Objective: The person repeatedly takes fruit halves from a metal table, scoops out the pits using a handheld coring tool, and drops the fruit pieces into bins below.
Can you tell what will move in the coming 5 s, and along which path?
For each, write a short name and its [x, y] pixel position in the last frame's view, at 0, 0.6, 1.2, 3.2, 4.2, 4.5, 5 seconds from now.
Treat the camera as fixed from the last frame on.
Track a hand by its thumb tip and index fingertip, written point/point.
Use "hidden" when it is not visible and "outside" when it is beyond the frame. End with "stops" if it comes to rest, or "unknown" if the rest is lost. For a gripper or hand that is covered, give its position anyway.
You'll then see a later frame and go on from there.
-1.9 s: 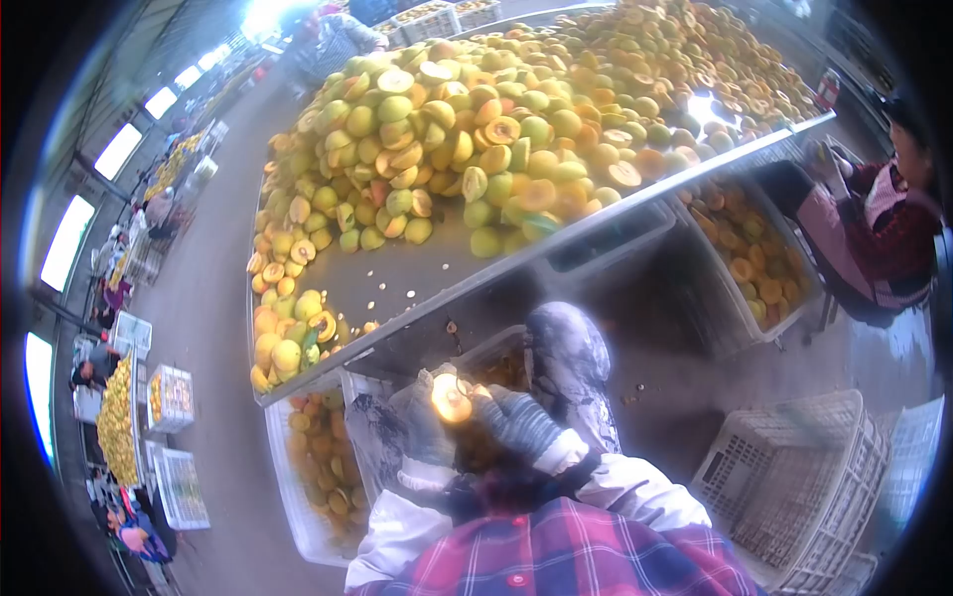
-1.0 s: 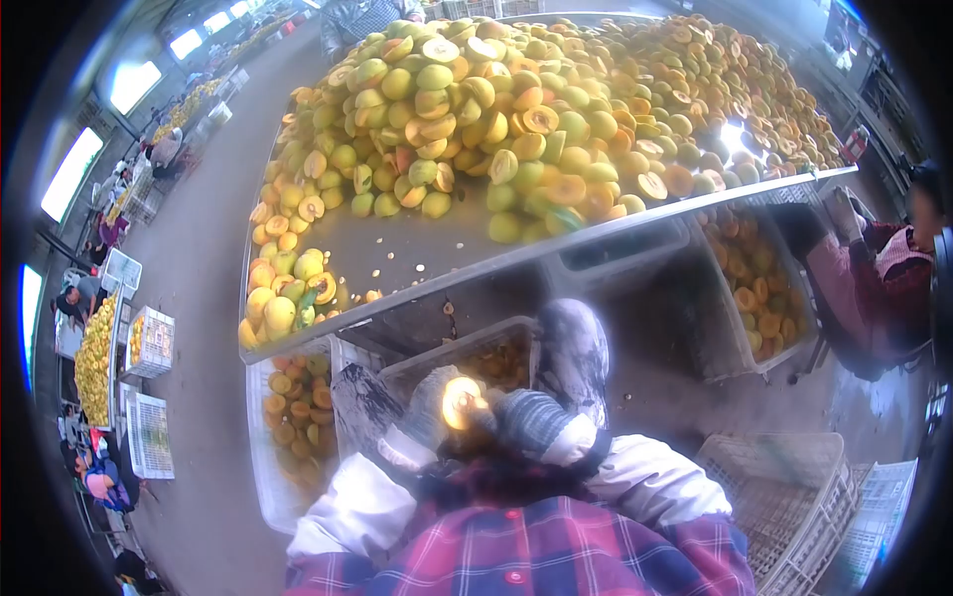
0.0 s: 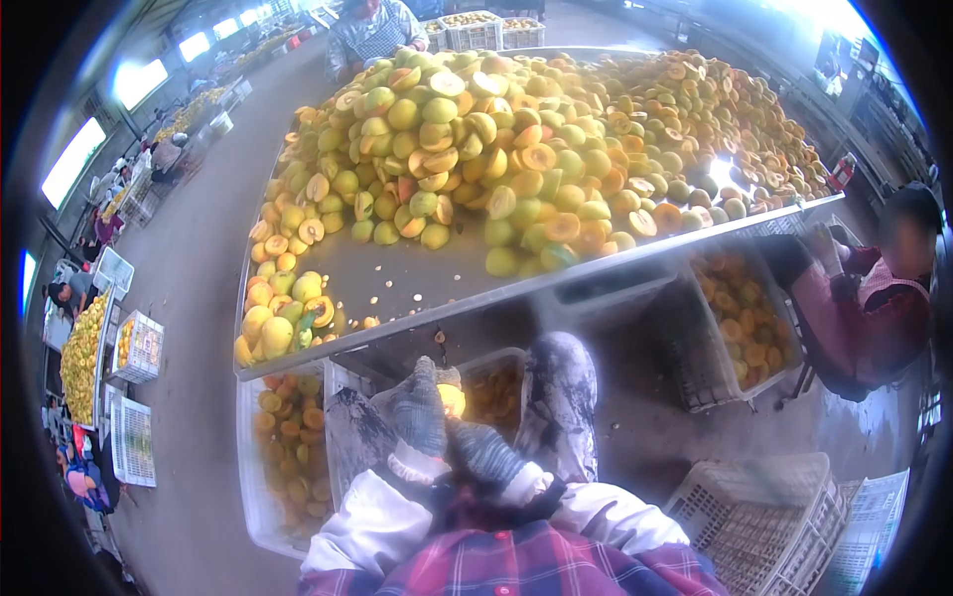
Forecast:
small metal coring tool: hidden hidden [437, 452] [475, 390] [444, 386] [444, 395] [453, 412]
yellow peach half: [450, 399] [454, 412] [429, 428] hidden hidden hidden hidden
yellow peach half: hidden hidden hidden [446, 253] [431, 386] [436, 392] [450, 403]
left hand: [422, 357]/[450, 372] [438, 373]/[454, 382] [401, 387]/[436, 400] [432, 261]/[436, 245] [406, 357]/[426, 351] [436, 368]/[441, 363] [444, 383]/[436, 378]
right hand: [444, 452]/[442, 424] [467, 459]/[454, 459] [436, 487]/[433, 449] [488, 388]/[467, 386] [447, 402]/[449, 387] [440, 425]/[438, 405] [451, 441]/[447, 416]

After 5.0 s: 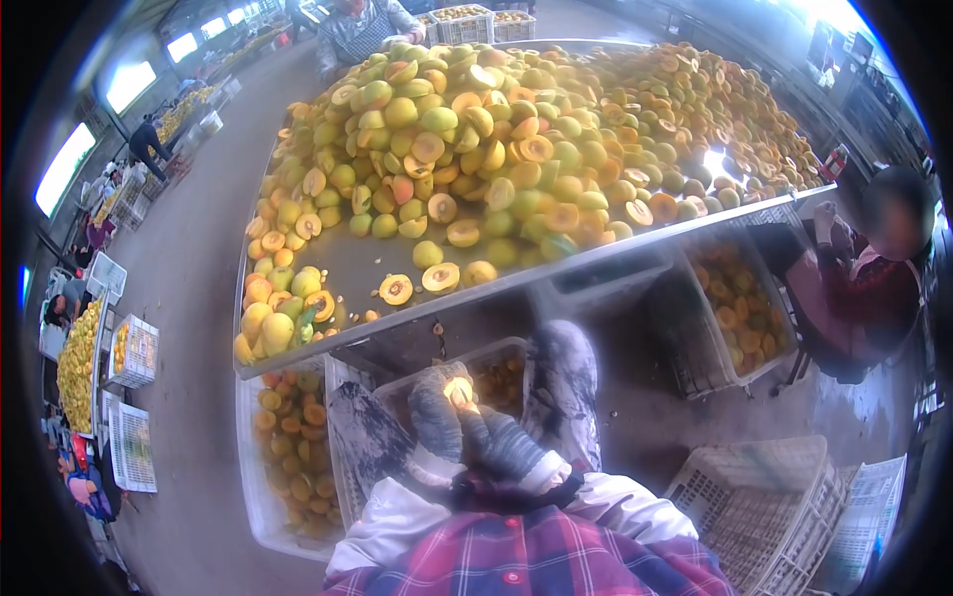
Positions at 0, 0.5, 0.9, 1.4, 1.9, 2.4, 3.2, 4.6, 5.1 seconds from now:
small metal coring tool: [462, 401] [451, 406] [446, 412] [439, 419] [431, 424] [423, 422] [450, 408] [460, 383] [441, 390]
yellow peach half: [459, 392] [448, 395] [459, 385] [429, 389] [391, 401] [427, 402] [440, 402] hidden hidden
yellow peach half: [395, 289] [395, 289] [395, 289] [395, 289] [395, 289] [395, 289] [395, 289] [399, 325] [419, 380]
left hand: [453, 372]/[444, 367] [424, 356]/[460, 371] [452, 333]/[477, 372] [384, 336]/[443, 359] [340, 363]/[391, 366] [390, 352]/[439, 371] [403, 368]/[442, 377] [385, 298]/[410, 297] [410, 361]/[427, 360]
right hand: [461, 429]/[455, 405] [456, 413]/[445, 427] [472, 406]/[453, 413] [447, 449]/[433, 445] [433, 433]/[420, 423] [436, 465]/[416, 417] [434, 421]/[432, 400] [462, 400]/[454, 386] [444, 403]/[440, 387]

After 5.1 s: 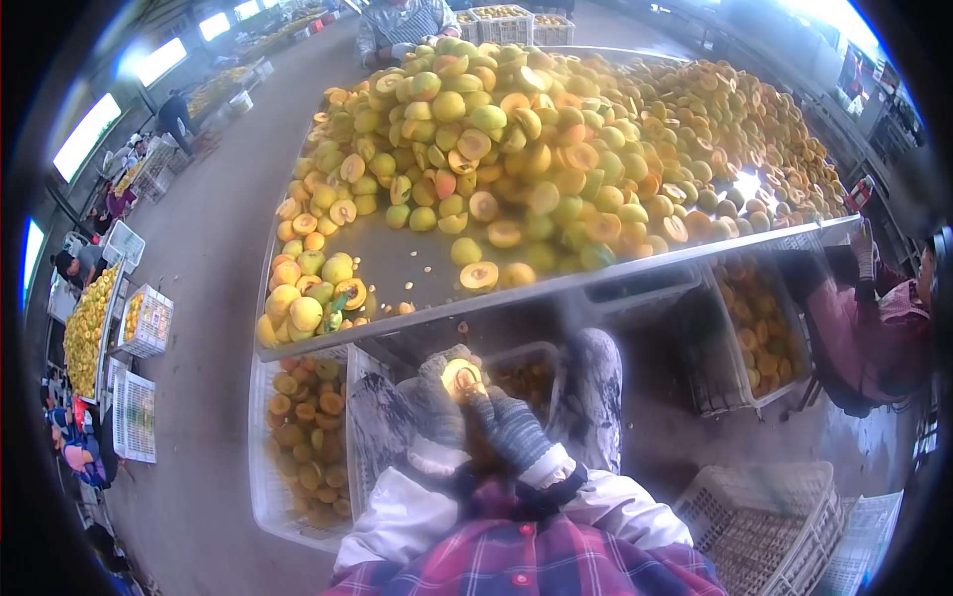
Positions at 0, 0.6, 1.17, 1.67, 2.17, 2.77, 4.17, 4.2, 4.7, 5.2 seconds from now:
small metal coring tool: [474, 389] [483, 395] [492, 392] [485, 396] [478, 418] [479, 432] [492, 379] [493, 380] [501, 392] hidden
yellow peach half: [460, 378] [479, 384] [487, 375] [492, 378] [337, 437] hidden hidden hidden hidden hidden
yellow peach half: [479, 276] [479, 276] [479, 276] [479, 276] [479, 276] [489, 277] [489, 368] [491, 368] [502, 379] [504, 377]
left hand: [453, 359]/[467, 358] [451, 348]/[485, 356] [471, 324]/[496, 342] [447, 324]/[495, 352] [324, 413]/[323, 410] [497, 276]/[473, 256] [474, 357]/[463, 347] [480, 360]/[466, 348] [487, 333]/[511, 361] [514, 361]/[511, 356]
right hand: [477, 402]/[472, 386] [487, 404]/[470, 412] [488, 432]/[470, 429] [482, 415]/[464, 407] [468, 466]/[465, 449] [480, 431]/[470, 429] [501, 388]/[489, 392] [501, 391]/[489, 395] [514, 404]/[509, 413] [498, 402]/[484, 418]

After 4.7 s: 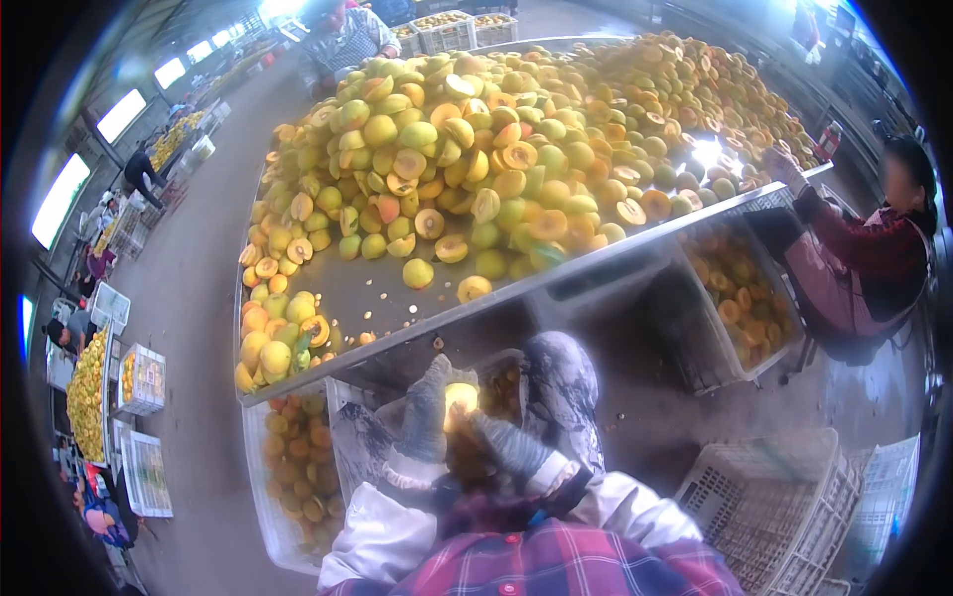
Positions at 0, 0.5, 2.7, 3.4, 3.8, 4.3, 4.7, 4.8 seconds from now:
small metal coring tool: [459, 411] hidden [446, 412] [435, 405] [449, 427] [455, 432] [453, 416] [457, 421]
yellow-green peach half: [417, 273] [417, 273] [395, 383] [430, 398] [441, 417] [446, 419] [453, 404] [452, 406]
left hand: [439, 354]/[465, 379] [461, 381]/[459, 376] [346, 361]/[368, 349] [408, 379]/[424, 381] [442, 399]/[441, 394] [461, 422]/[467, 408] [463, 396]/[460, 386] [454, 393]/[459, 385]
right hand: [474, 421]/[469, 431] [447, 425]/[437, 442] [444, 436]/[437, 416] [442, 436]/[433, 416] [446, 435]/[448, 460] [462, 447]/[446, 440] [467, 431]/[447, 432] [475, 420]/[454, 419]

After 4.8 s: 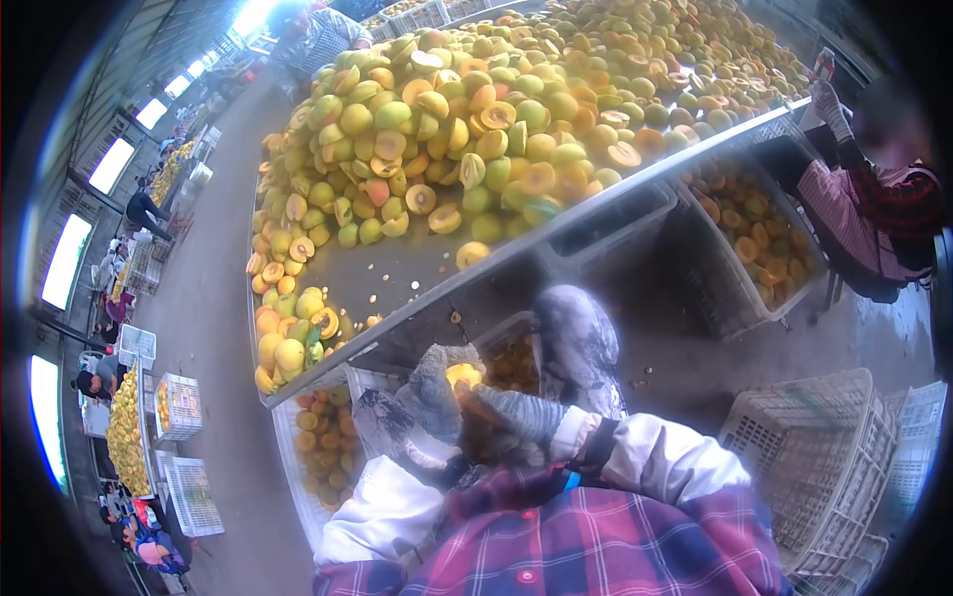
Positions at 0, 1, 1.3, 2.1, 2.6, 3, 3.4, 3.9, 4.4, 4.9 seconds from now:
small metal coring tool: [463, 390] [487, 437] [466, 421] [482, 425] [480, 414] [478, 404] [478, 404] [423, 356] [426, 364] [447, 366]
yellow-green peach half: [463, 377] [379, 417] hidden hidden hidden hidden hidden hidden hidden hidden
orange-yellow peach half: [396, 225] [396, 225] [396, 225] [396, 225] [396, 225] [399, 218] [360, 242] [408, 343] [409, 362] [428, 362]
left hand: [457, 362]/[463, 354] [361, 397]/[366, 399] [324, 345]/[317, 340] [446, 272]/[447, 258] [372, 222]/[440, 227] [397, 200]/[400, 223] [337, 231]/[365, 229] [369, 325]/[399, 313] [399, 338]/[382, 337] [424, 327]/[408, 323]
right hand: [480, 388]/[460, 389] [477, 447]/[477, 455] [462, 428]/[475, 438] [478, 427]/[483, 434] [471, 421]/[477, 430] [471, 407]/[471, 413] [473, 404]/[470, 407] [436, 385]/[425, 358] [430, 385]/[426, 377] [457, 428]/[443, 358]

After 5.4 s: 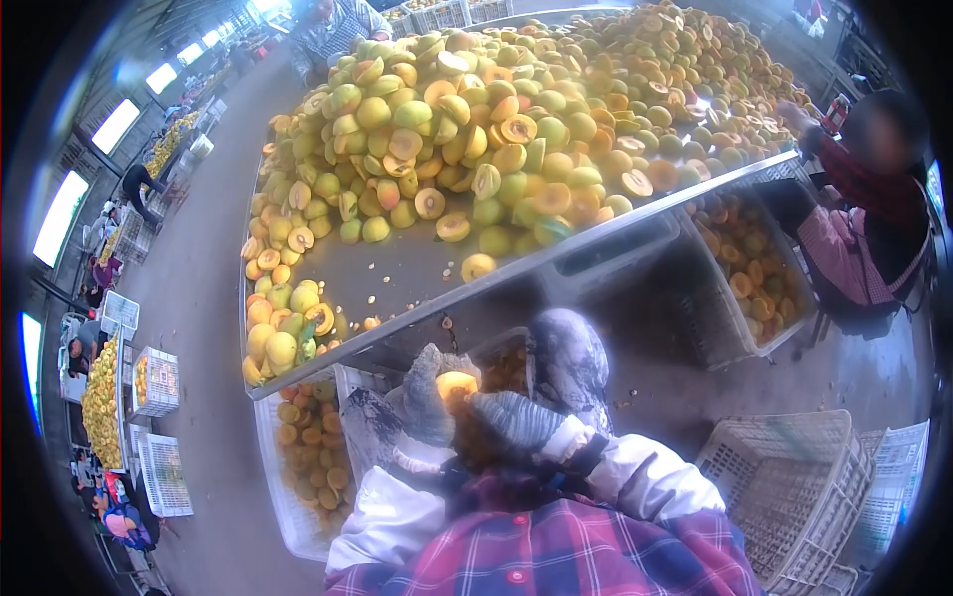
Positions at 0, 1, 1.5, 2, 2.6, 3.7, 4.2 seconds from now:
small metal coring tool: [460, 399] [461, 391] [460, 392] [459, 393] hidden [459, 393] [451, 420]
orange-yellow peach half: [456, 387] [459, 378] [465, 380] [459, 381] [467, 382] [468, 383] [447, 411]
left hand: [427, 352]/[461, 364] [426, 334]/[454, 351] [437, 330]/[465, 353] [432, 333]/[465, 364] [438, 345]/[454, 353] [436, 346]/[427, 318] [402, 347]/[453, 388]
right hand: [469, 403]/[458, 412] [452, 419]/[452, 403] [453, 407]/[445, 399] [448, 436]/[452, 414] [447, 411]/[442, 403] [461, 419]/[452, 423] [451, 448]/[446, 433]

